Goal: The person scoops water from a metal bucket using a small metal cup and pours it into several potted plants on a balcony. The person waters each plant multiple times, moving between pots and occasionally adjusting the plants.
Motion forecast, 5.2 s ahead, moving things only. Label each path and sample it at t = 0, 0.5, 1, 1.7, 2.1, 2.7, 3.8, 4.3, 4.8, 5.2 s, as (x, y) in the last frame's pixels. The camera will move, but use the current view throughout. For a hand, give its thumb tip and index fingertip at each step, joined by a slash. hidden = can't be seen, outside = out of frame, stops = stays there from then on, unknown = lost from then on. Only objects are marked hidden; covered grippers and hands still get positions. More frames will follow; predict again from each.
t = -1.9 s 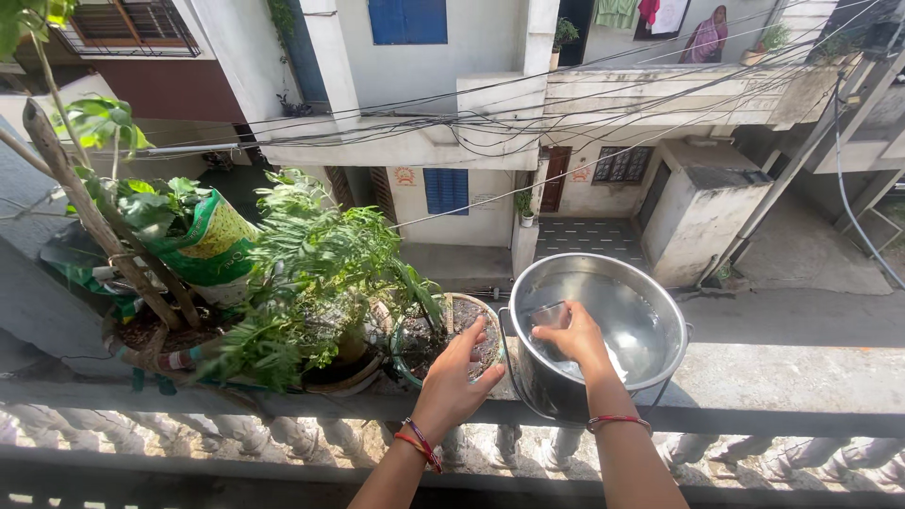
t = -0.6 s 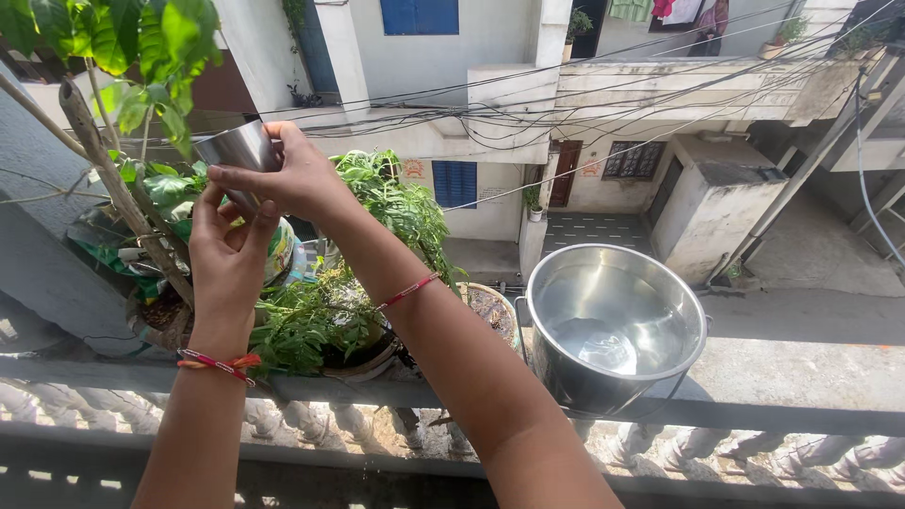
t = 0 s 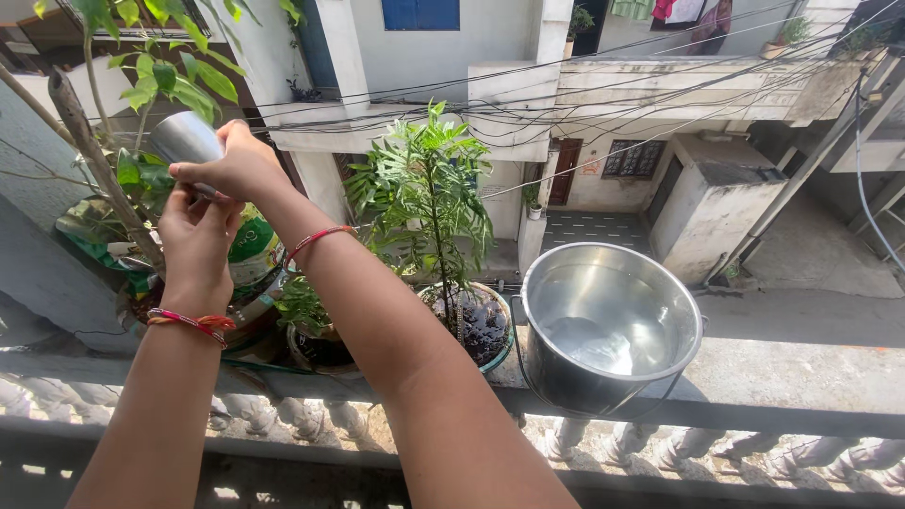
small steel cup: (191, 146) (195, 152) (199, 153) (208, 156) (209, 159) (236, 164) stops
left hand: (228, 186)/(215, 175) (239, 199)/(224, 179) (249, 198)/(228, 173) (252, 197)/(230, 175) (252, 203)/(237, 182) (276, 203)/(261, 189) (274, 204)/(241, 176) (278, 203)/(237, 176) (274, 202)/(237, 174) (275, 199)/(246, 169)
right hand: (174, 174)/(226, 141) (179, 172)/(234, 148) (186, 167)/(233, 157) (194, 164)/(243, 154) (195, 166)/(246, 156) (225, 172)/(267, 162) (232, 174)/(269, 150) (231, 175)/(263, 151) (229, 175)/(261, 148) (224, 173)/(254, 148)

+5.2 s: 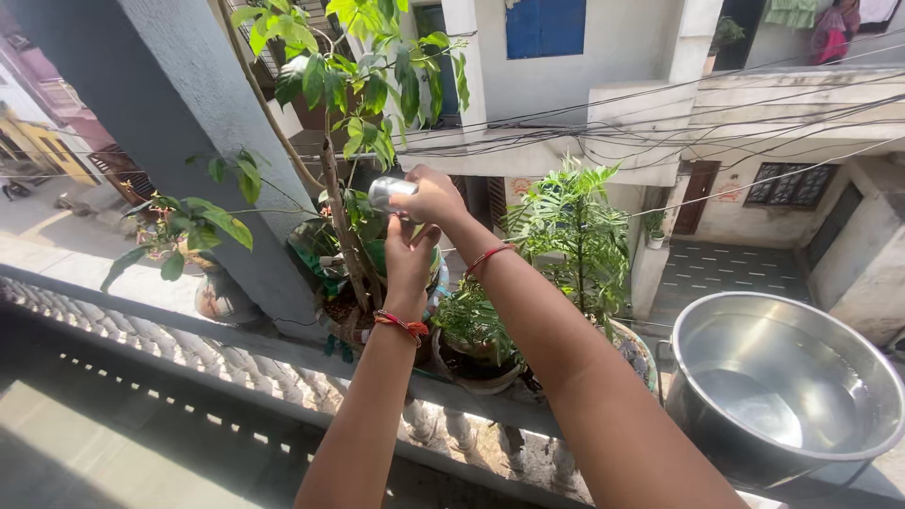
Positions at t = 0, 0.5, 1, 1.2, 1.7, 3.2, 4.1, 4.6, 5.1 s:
small steel cup: (393, 197) (391, 199) (389, 197) (393, 196) (401, 191) (738, 348) (675, 260) (531, 183) (340, 170)
left hand: (432, 230)/(408, 203) (436, 229)/(412, 209) (441, 226)/(410, 205) (443, 224)/(410, 202) (454, 237)/(409, 206) (734, 426)/(733, 362) (689, 321)/(640, 258) (577, 242)/(522, 178) (374, 207)/(323, 163)
right hand: (388, 206)/(408, 184) (389, 206)/(407, 184) (393, 201)/(410, 177) (393, 202)/(408, 178) (408, 200)/(429, 174) (718, 364)/(762, 348) (662, 285)/(705, 240) (521, 212)/(553, 158) (329, 189)/(361, 160)

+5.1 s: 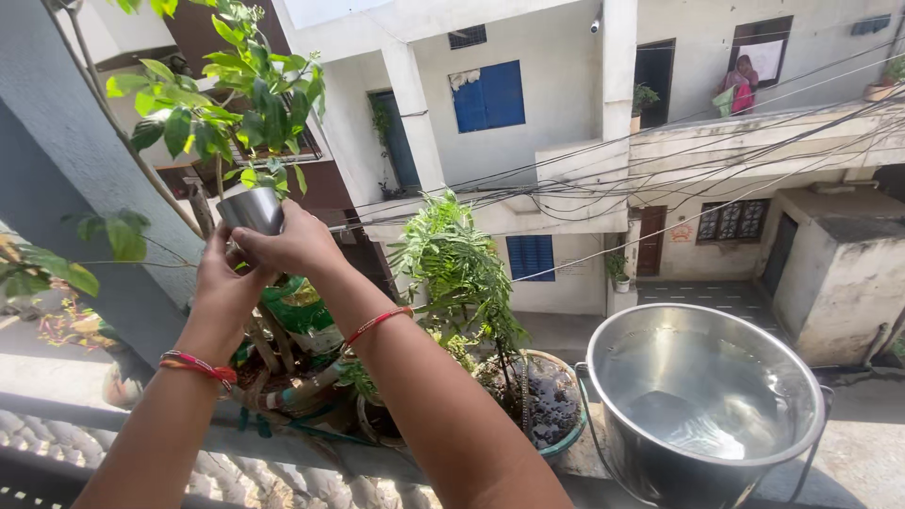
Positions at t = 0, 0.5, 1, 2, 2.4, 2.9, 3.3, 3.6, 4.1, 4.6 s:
small steel cup: (253, 221) (244, 222) (259, 222) (256, 227) (259, 232) (260, 234) (264, 234) (261, 235) (268, 235) (269, 232)
left hand: (282, 252)/(240, 216) (262, 242)/(241, 220) (268, 239)/(243, 224) (267, 237)/(240, 223) (268, 241)/(246, 226) (270, 241)/(240, 229) (271, 242)/(242, 229) (271, 243)/(258, 232) (278, 240)/(266, 233) (277, 237)/(271, 231)
right hand: (238, 236)/(280, 213) (191, 284)/(249, 250) (110, 395)/(201, 331) (115, 379)/(190, 324) (121, 375)/(191, 324) (124, 378)/(189, 326) (126, 372)/(193, 328) (124, 370)/(192, 326) (138, 364)/(198, 321) (134, 365)/(199, 322)

